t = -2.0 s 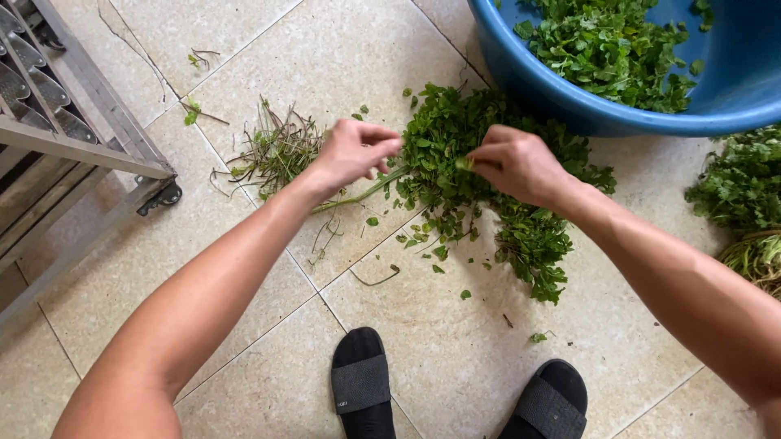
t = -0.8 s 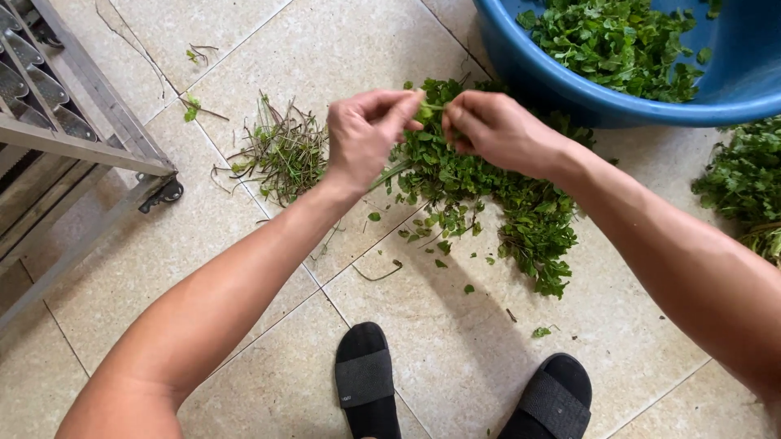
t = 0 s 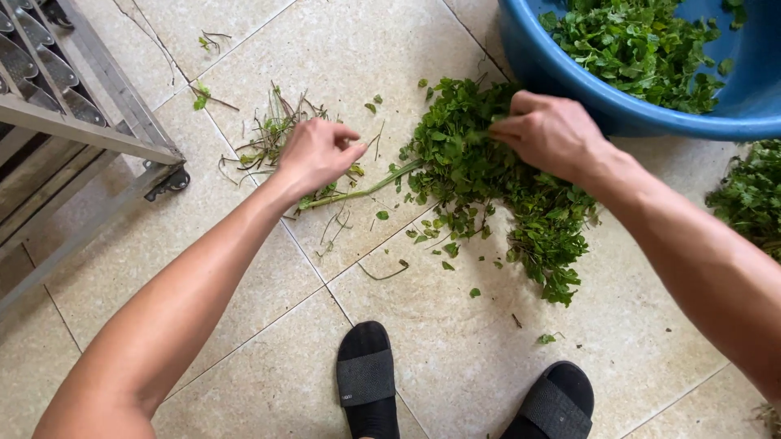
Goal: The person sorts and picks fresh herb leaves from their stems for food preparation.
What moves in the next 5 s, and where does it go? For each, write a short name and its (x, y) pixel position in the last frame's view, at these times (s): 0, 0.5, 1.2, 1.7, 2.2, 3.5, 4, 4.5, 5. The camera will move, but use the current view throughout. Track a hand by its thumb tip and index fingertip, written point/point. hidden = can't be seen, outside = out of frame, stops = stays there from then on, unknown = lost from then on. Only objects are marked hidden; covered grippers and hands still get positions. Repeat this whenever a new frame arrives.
small herb sprig: hidden (501, 115) (567, 69) outside (600, 21) hidden hidden hidden hidden
small herb sprig: hidden hidden hidden hidden hidden hidden (503, 106) (517, 93) (500, 82)
left hand: (359, 148)/(354, 143) (465, 117)/(465, 101) (538, 99)/(536, 105) (584, 62)/(576, 37) (591, 36)/(577, 22) (341, 118)/(334, 108) (434, 124)/(436, 118) (456, 96)/(450, 104) (487, 99)/(483, 91)
right hand: (494, 139)/(492, 130) (515, 101)/(512, 87) (541, 87)/(527, 68) outside (611, 11)/(579, 23) (511, 131)/(503, 129) (520, 131)/(519, 125) (522, 120)/(516, 122) (507, 108)/(494, 113)

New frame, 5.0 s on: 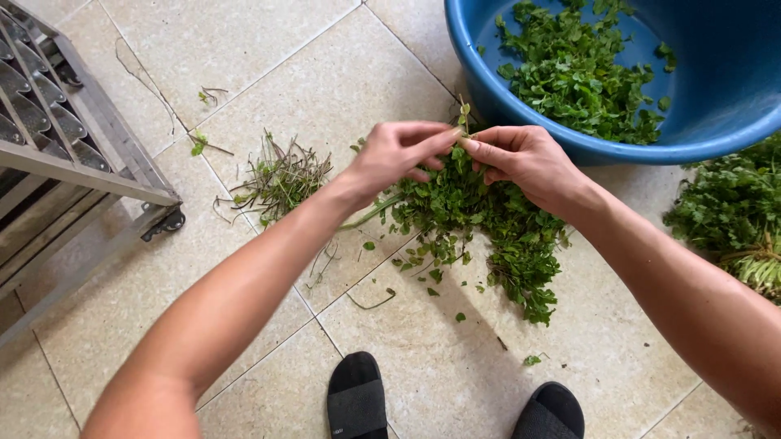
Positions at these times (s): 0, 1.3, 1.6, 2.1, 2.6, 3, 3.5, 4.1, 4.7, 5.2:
loose heap of leafy herbs: (478, 207) (478, 207) (478, 207) (485, 193) (493, 194) (492, 188) (470, 189) (475, 183) (461, 189) (468, 186)
long pale green stalk: (359, 221) (359, 221) (359, 221) (351, 206) (350, 214) (349, 223) stops
left hand: (452, 138)/(450, 130) (318, 129)/(316, 139) (282, 216)/(271, 199) (354, 231)/(353, 222) (399, 205)/(400, 204) (444, 191)/(436, 146) (433, 199)/(427, 154) (421, 203)/(418, 146) (417, 203)/(415, 159) (419, 194)/(425, 171)
right hand: (472, 144)/(462, 148) (600, 44)/(607, 27) (422, 177)/(414, 172) (476, 198)/(463, 175) (470, 227)/(450, 211) (546, 199)/(554, 183) (479, 207)/(500, 178) (483, 288)/(465, 254) (476, 190)/(471, 142) (483, 262)/(510, 268)

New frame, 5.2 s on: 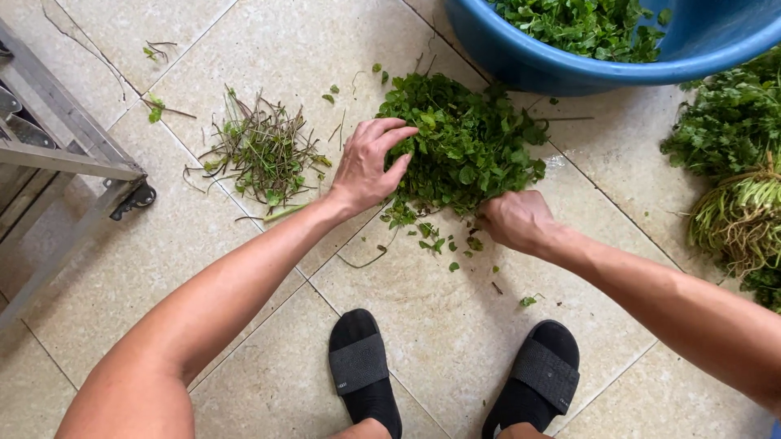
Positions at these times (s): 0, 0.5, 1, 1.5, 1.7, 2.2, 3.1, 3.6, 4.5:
loose heap of leafy herbs: (458, 144) (459, 162) stops
small herb sprig: hidden hidden (474, 126) (475, 94) (468, 93) (477, 63) hidden hidden hidden
small herb sprig: hidden hidden hidden hidden hidden hidden hidden (463, 70) (484, 59)
left hand: (407, 157)/(412, 131) (431, 180)/(435, 172) (460, 144)/(462, 133) (462, 106)/(474, 111) (441, 107)/(450, 109) (457, 78)/(458, 59) (331, 81)/(330, 73) (367, 89)/(367, 79) (325, 146)/(306, 98)
right hand: (478, 224)/(506, 228) (477, 209)/(481, 209) (497, 123)/(500, 141) (477, 89)/(459, 86) (488, 106)/(492, 117) (479, 50)/(457, 66) (455, 117)/(450, 115) (469, 83)/(471, 72) (490, 60)/(484, 65)

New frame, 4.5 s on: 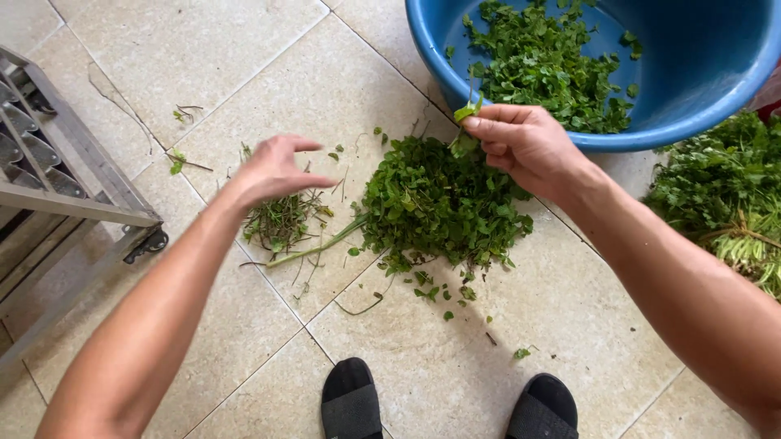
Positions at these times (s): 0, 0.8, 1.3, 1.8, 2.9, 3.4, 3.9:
small herb sprig: (467, 119) (459, 134) (440, 118) (446, 116) hidden hidden hidden
small herb sprig: hidden hidden hidden hidden (412, 182) (437, 148) (445, 156)
left hand: (327, 192)/(312, 149) (446, 147)/(447, 141) (428, 131)/(422, 99) (434, 105)/(447, 121) (317, 186)/(312, 177) (437, 172)/(430, 148) (439, 169)/(443, 163)
right hand: (472, 120)/(467, 124) (465, 121)/(456, 122) (460, 128)/(439, 127) (448, 123)/(448, 152) (423, 159)/(429, 156) (449, 125)/(456, 124) (452, 138)/(456, 150)

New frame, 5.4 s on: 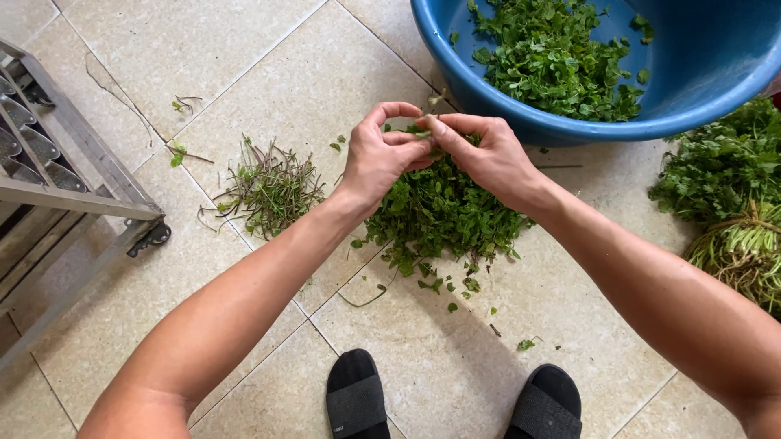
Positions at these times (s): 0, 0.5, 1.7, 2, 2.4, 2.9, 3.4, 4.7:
small herb sprig: hidden hidden (429, 157) (425, 161) (426, 143) (400, 154) (403, 151) (466, 108)
left hand: (427, 135)/(414, 111) (429, 111)/(432, 127) (379, 183)/(376, 167) (432, 186)/(415, 178) (335, 164)/(336, 174) (373, 141)/(383, 142) (329, 122)/(319, 147) (464, 119)/(470, 114)
right hand: (433, 128)/(419, 126) (431, 136)/(434, 158) (431, 148)/(435, 154) (426, 147)/(429, 148) (443, 127)/(442, 136) (411, 151)/(408, 153) (411, 147)/(406, 148) (482, 105)/(460, 104)

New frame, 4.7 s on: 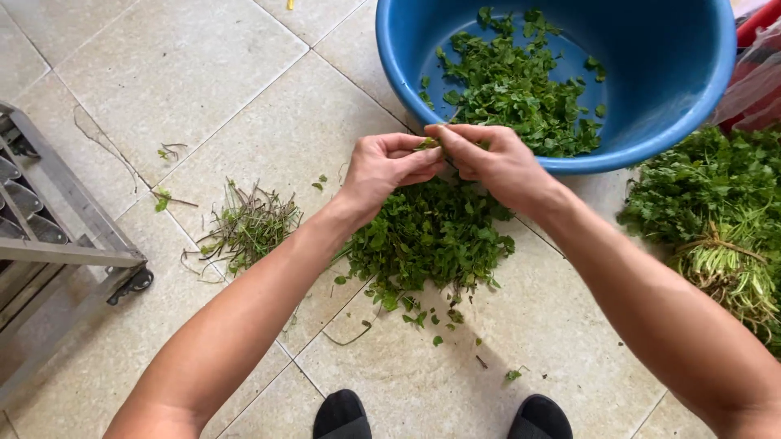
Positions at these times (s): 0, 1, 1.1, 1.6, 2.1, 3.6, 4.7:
left hand: (430, 150)/(436, 145) (316, 194)/(311, 192) (291, 231)/(282, 219) (402, 189)/(395, 162) (397, 185)/(394, 189) (395, 169)/(397, 162) (392, 216)/(399, 185)
right hand: (444, 137)/(426, 137) (399, 202)/(398, 202) (400, 213)/(403, 210) (404, 162)/(406, 157) (396, 162)/(401, 166) (413, 166)/(413, 185) (432, 219)/(436, 213)

